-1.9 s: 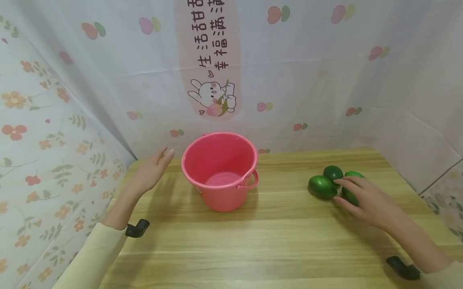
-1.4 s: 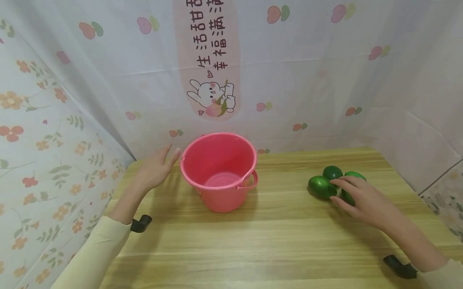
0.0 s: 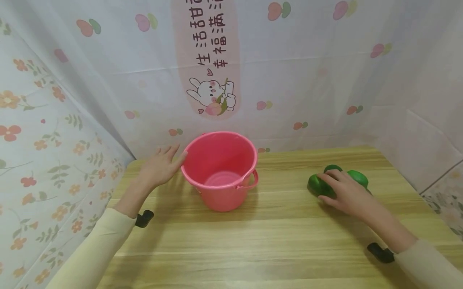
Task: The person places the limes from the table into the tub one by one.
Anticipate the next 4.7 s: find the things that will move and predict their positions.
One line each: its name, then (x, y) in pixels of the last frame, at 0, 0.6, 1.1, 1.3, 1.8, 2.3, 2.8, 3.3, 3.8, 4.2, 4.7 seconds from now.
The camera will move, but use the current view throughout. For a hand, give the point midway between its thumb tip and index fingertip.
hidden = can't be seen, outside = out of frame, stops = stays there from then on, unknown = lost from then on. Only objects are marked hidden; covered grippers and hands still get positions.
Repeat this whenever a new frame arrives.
green lime: (320, 185) (320, 185) (318, 184) (316, 180) (307, 168) (301, 161) (294, 154) (284, 149) (273, 149) (262, 147) (248, 150)
right hand: (323, 188) (321, 187) (319, 185) (318, 181) (311, 170) (306, 162) (299, 156) (290, 152) (278, 151) (266, 149) (253, 153)

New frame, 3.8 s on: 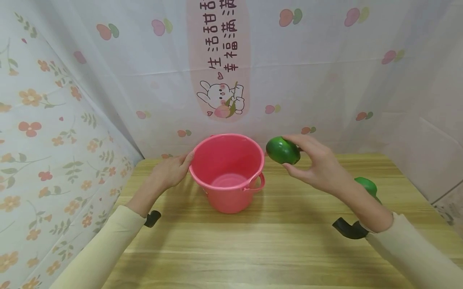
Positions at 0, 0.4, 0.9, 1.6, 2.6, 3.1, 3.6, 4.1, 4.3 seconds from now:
green lime: (283, 151) (272, 148) (259, 151) (247, 152) (240, 179) stops
right hand: (287, 154) (275, 152) (261, 155) (248, 154) (258, 154) (282, 158) (297, 164) (312, 169) (318, 171)

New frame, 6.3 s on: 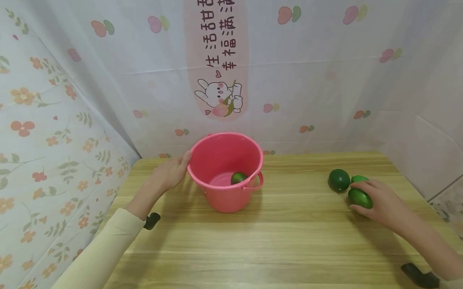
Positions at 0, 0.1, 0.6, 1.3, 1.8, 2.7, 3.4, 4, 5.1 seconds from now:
green lime: (360, 198) (360, 199) (360, 199) (359, 198) (356, 198) (342, 197) (328, 192) (320, 187) (307, 174)
right hand: (355, 198) (356, 199) (360, 201) (361, 200) (357, 200) (341, 197) (327, 192) (322, 188) (313, 175)

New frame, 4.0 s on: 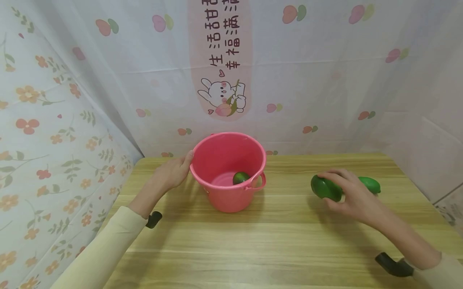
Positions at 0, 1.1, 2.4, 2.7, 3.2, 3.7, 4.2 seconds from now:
green lime: (326, 188) (316, 175) (293, 159) (287, 156) (277, 151) (269, 149) (260, 146)
right hand: (325, 189) (316, 176) (296, 163) (290, 159) (279, 156) (270, 153) (262, 149)

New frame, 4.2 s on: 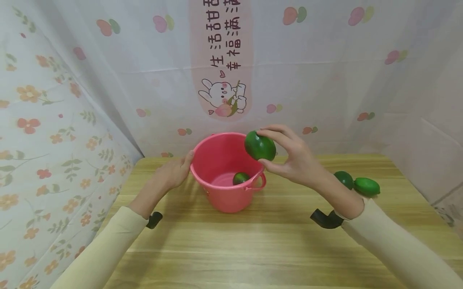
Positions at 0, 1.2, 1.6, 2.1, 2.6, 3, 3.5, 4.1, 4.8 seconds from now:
green lime: (260, 146) (223, 179) stops
right hand: (262, 149) (244, 147) (266, 151) (287, 158) (306, 163) (317, 169) (328, 176) (336, 181) (336, 183)

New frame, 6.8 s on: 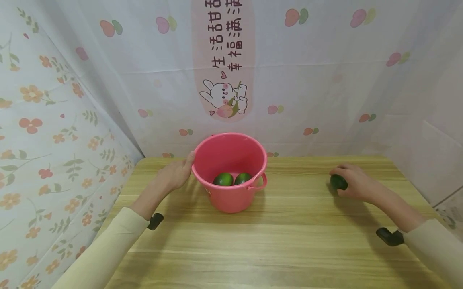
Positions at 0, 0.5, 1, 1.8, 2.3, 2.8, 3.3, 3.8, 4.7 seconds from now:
dark green lime: (339, 182) (337, 181) (334, 182) (327, 178) (319, 176) (311, 174) (306, 170) (302, 167) (286, 160)
right hand: (337, 183) (333, 182) (330, 182) (324, 180) (317, 178) (310, 176) (306, 172) (302, 170) (285, 166)

